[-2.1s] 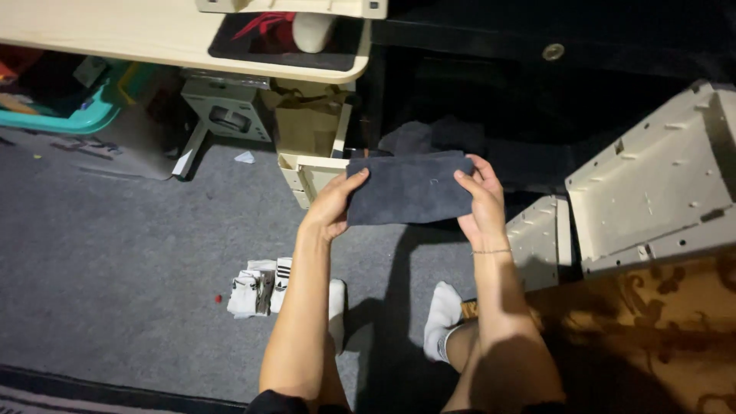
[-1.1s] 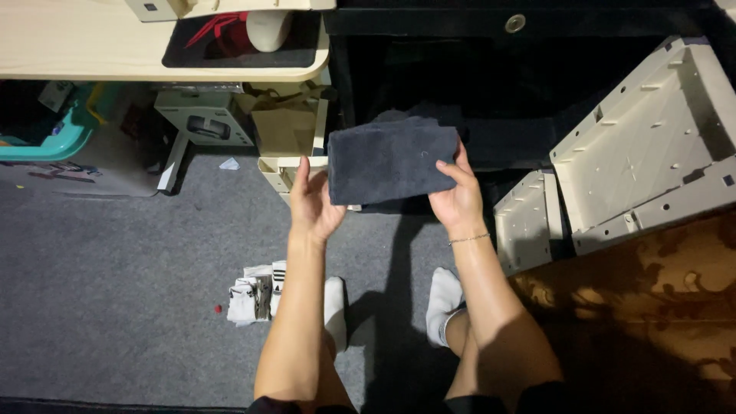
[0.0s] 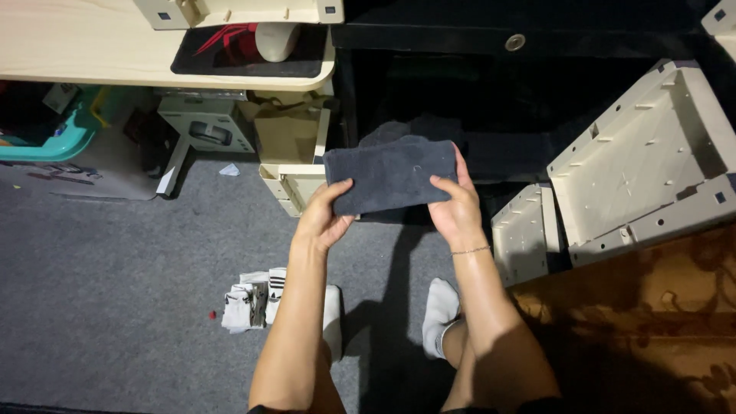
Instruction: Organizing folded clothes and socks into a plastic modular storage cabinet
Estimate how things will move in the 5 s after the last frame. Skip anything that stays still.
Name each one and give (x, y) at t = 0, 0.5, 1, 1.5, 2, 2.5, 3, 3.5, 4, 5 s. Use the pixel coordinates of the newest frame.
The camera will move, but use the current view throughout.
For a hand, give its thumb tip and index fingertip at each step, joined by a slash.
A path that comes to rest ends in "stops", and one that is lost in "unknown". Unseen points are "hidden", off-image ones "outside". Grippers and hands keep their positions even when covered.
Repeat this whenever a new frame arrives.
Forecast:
folded dark blue-gray cloth: (391, 175) (382, 173) (379, 175) (380, 176) (468, 167) (506, 142) (510, 139) (499, 132) stops
left hand: (345, 180)/(353, 174) (341, 178)/(346, 166) (334, 179)/(342, 163) (337, 178)/(344, 167) (426, 165)/(415, 152) (479, 121)/(478, 109) (506, 151)/(508, 123) (496, 178)/(492, 143) (345, 216)/(336, 181) (283, 315)/(285, 317)
right hand: (435, 180)/(446, 141) (437, 178)/(438, 148) (434, 170)/(426, 162) (423, 178)/(421, 151) (512, 163)/(530, 134) (547, 137)/(552, 104) (523, 138)/(524, 120) (511, 147)/(514, 127) (413, 192)/(415, 179) (312, 300)/(318, 288)

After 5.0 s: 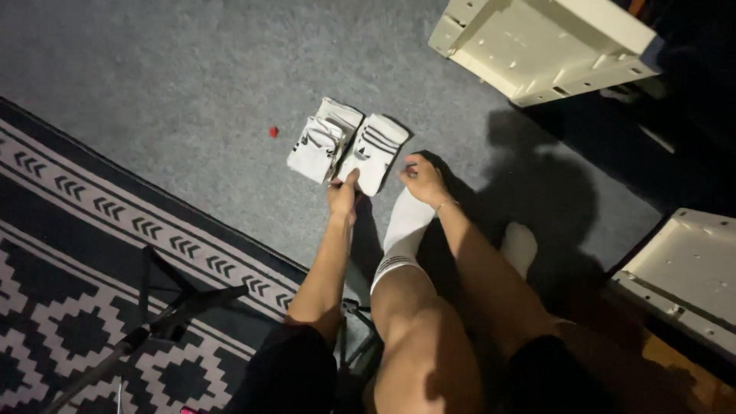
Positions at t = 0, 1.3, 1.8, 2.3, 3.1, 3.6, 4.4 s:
folded white socks with black stripes: (373, 153) outside outside outside outside stops
stack of folded white socks with logos: (322, 144) (322, 144) (322, 144) (322, 144) (322, 144) (322, 144) (378, 140)
left hand: (357, 172)/(355, 171) outside unknown
right hand: (399, 173)/(408, 158) outside unknown

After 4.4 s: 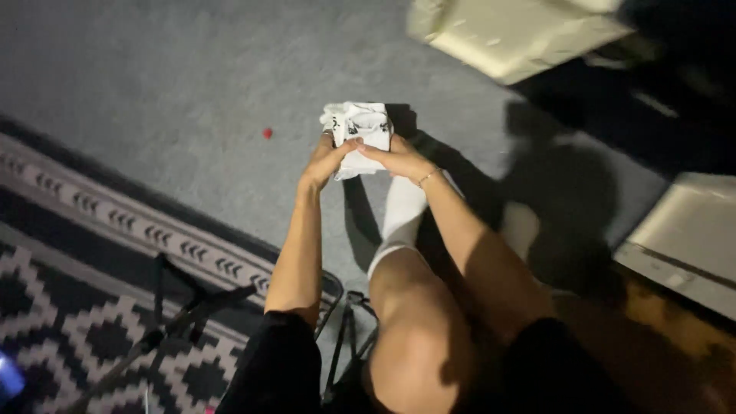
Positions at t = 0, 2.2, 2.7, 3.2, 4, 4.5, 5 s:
stack of folded white socks with logos: (358, 138) hidden outside outside stops

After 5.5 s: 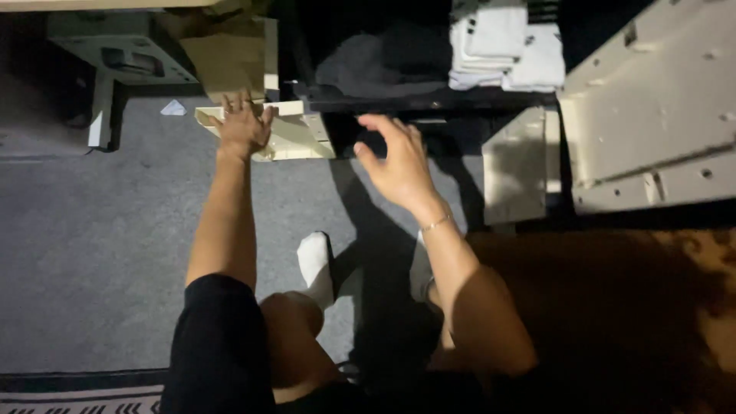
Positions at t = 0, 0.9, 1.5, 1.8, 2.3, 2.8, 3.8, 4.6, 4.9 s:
small cream cabinet door: (274, 130) (257, 192) stops
cream quilted cabinet door with dark corner: (270, 58) (267, 73) (196, 125) (227, 126) (315, 121) (393, 76) (364, 67) (385, 53) (408, 51)
left hand: (271, 108)/(243, 87) (269, 110)/(263, 111) (180, 155)/(148, 158) (202, 172)/(162, 156) (302, 116)/(246, 99) (375, 114)/(334, 103) (267, 101)/(300, 111) (272, 88)/(301, 86) (286, 80)/(310, 74)
right hand: (358, 147)/(362, 121) (317, 147)/(315, 123) (301, 162)/(298, 137) (283, 187)/(294, 129) (322, 209)/(330, 125) (368, 182)/(393, 126) (409, 139)/(404, 103) (419, 115)/(437, 70) (442, 101)/(477, 58)

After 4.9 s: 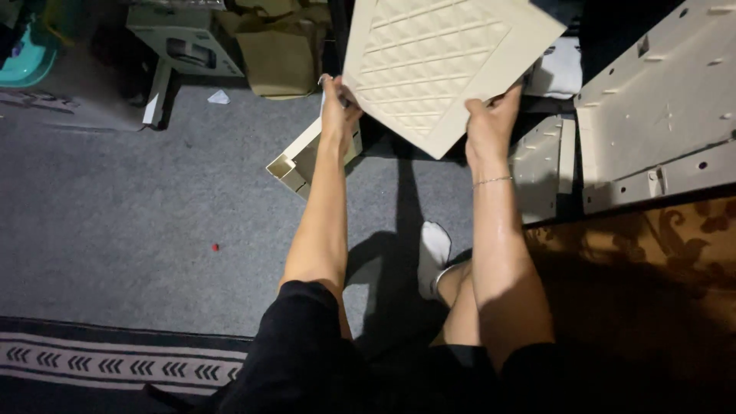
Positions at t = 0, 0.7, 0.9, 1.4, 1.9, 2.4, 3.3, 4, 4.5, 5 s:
cream quilted cabinet door with dark corner: (437, 58) (426, 61) (424, 60) (417, 64) (417, 62) (412, 67) (393, 84) (366, 85) (327, 82) (330, 76)
left hand: (323, 79)/(343, 77) (326, 85)/(343, 87) (330, 84)/(341, 86) (329, 94)/(330, 93) (346, 112)/(325, 94) (349, 113)/(328, 92) (357, 126)/(335, 102) (337, 111)/(345, 111) (281, 112)/(307, 105) (318, 112)/(306, 123)
right hand: (467, 101)/(501, 64) (462, 97)/(489, 81) (462, 97)/(487, 75) (467, 80)/(481, 70) (475, 94)/(489, 72) (469, 95)/(483, 68) (446, 123)/(460, 84) (374, 143)/(375, 109) (353, 112)/(333, 85) (389, 80)/(362, 57)

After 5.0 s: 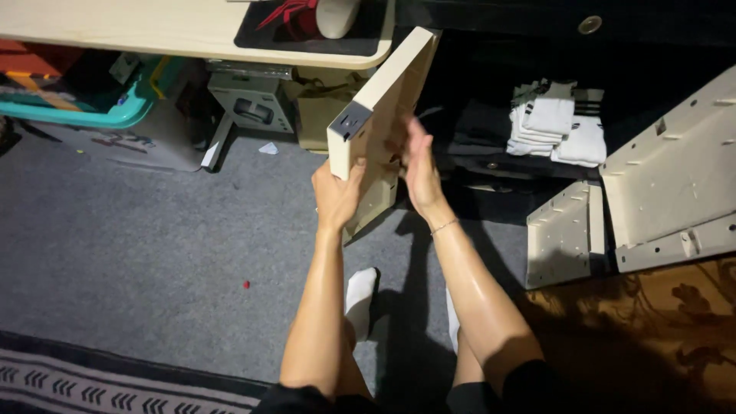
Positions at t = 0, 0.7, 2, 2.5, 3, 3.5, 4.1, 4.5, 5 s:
small cream cabinet door: (374, 209) (374, 209) (374, 209) (374, 209) (359, 200) (357, 198) (363, 201) stops
cream quilted cabinet door with dark corner: (377, 129) (363, 125) (342, 111) (336, 119) stops
left hand: (365, 159)/(352, 166) (317, 151)/(323, 160) (258, 138)/(278, 129) (273, 181)/(271, 179) (312, 207)/(309, 205) (304, 202)/(303, 203) (248, 167)/(252, 166) (145, 23)/(146, 19) outside
right hand: (431, 138)/(408, 116) (447, 130)/(432, 112) (438, 138)/(430, 129) (446, 136)/(437, 127) (450, 133)/(441, 125) (450, 133)/(441, 126) (449, 132)/(439, 125) (450, 128)/(439, 119) (459, 117)/(447, 108)

